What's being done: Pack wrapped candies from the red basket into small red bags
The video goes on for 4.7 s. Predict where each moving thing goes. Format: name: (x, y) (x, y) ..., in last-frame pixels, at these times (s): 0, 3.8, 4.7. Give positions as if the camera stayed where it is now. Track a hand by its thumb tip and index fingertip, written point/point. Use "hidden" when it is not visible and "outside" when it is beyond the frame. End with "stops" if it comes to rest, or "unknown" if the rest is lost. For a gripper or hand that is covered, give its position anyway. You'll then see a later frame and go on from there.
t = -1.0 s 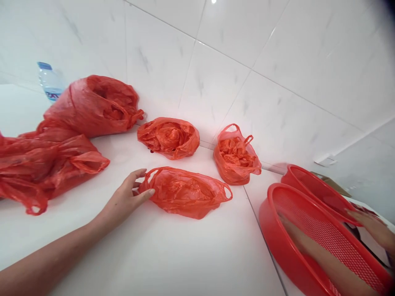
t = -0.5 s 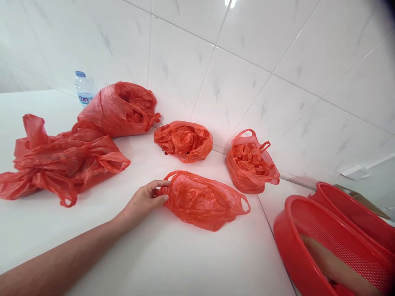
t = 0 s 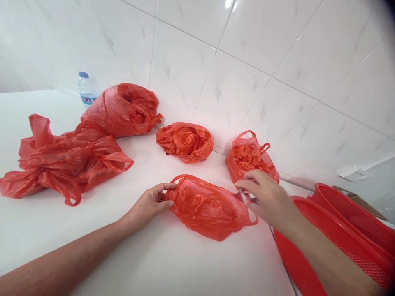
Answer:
red and white wrapped candies: (246, 196) (201, 197) (201, 197)
red and yellow wrapped candy: hidden (298, 203) (215, 199)
right hand: (248, 194)/(238, 190) (302, 206)/(309, 218) (260, 193)/(260, 193)

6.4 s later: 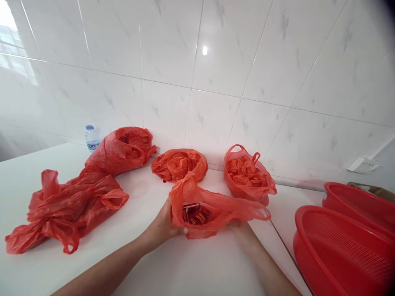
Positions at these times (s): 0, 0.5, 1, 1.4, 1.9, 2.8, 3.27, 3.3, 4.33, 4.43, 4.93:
small red plastic bag: (205, 206) (205, 207) (207, 213) (201, 213) (203, 211) (205, 209) (200, 228) (199, 230) (199, 259) (201, 256) (200, 256)

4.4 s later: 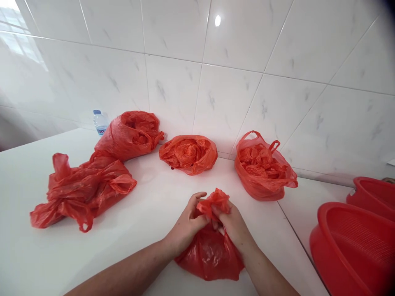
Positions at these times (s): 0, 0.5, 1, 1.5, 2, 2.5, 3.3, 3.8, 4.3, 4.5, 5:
small red plastic bag: (210, 247) (209, 248) (210, 248) (212, 248) (214, 245) (222, 222) (231, 231) (187, 196) (97, 182) (109, 180) (105, 180)
left hand: (214, 219)/(211, 197) (209, 202)/(208, 222) (206, 204)/(211, 198) (212, 213)/(221, 209) (205, 209)/(213, 198) (206, 223)/(210, 226) (226, 257)/(225, 209) (168, 193)/(175, 182) (99, 194)/(93, 175) (117, 189)/(101, 162) (191, 205)/(194, 189)
right hand: (211, 204)/(209, 205) (218, 212)/(208, 198) (210, 217)/(211, 202) (216, 210)/(213, 202) (229, 200)/(223, 198) (240, 199)/(235, 198) (228, 205)/(226, 204) (225, 207)/(224, 206) stops

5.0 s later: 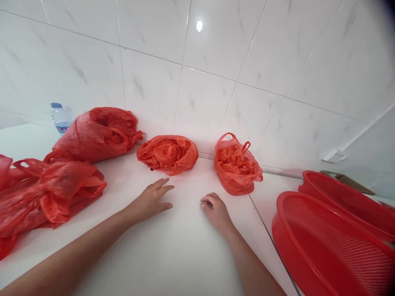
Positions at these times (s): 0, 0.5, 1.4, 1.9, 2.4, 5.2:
small red plastic bag: hidden hidden (269, 133) (192, 208) (187, 203) hidden
right hand: (204, 205)/(201, 204) (233, 153)/(231, 153) (278, 129)/(275, 127) (217, 184)/(217, 185) (220, 198)/(220, 197) unknown

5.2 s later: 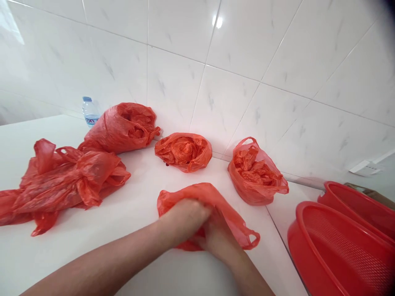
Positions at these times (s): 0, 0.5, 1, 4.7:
small red plastic bag: hidden (197, 222) (205, 231) (190, 210)

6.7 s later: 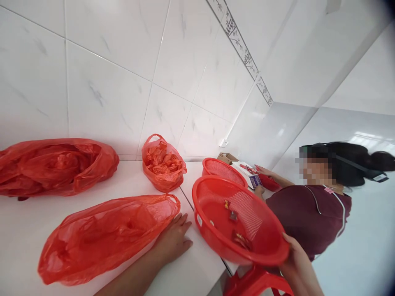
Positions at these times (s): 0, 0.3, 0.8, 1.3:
red plastic basket: (238, 220) (229, 202) (232, 207) (242, 213)
right hand: (278, 235)/(275, 232) (256, 217)/(260, 220) (254, 230)/(256, 239) (251, 258)/(253, 261)

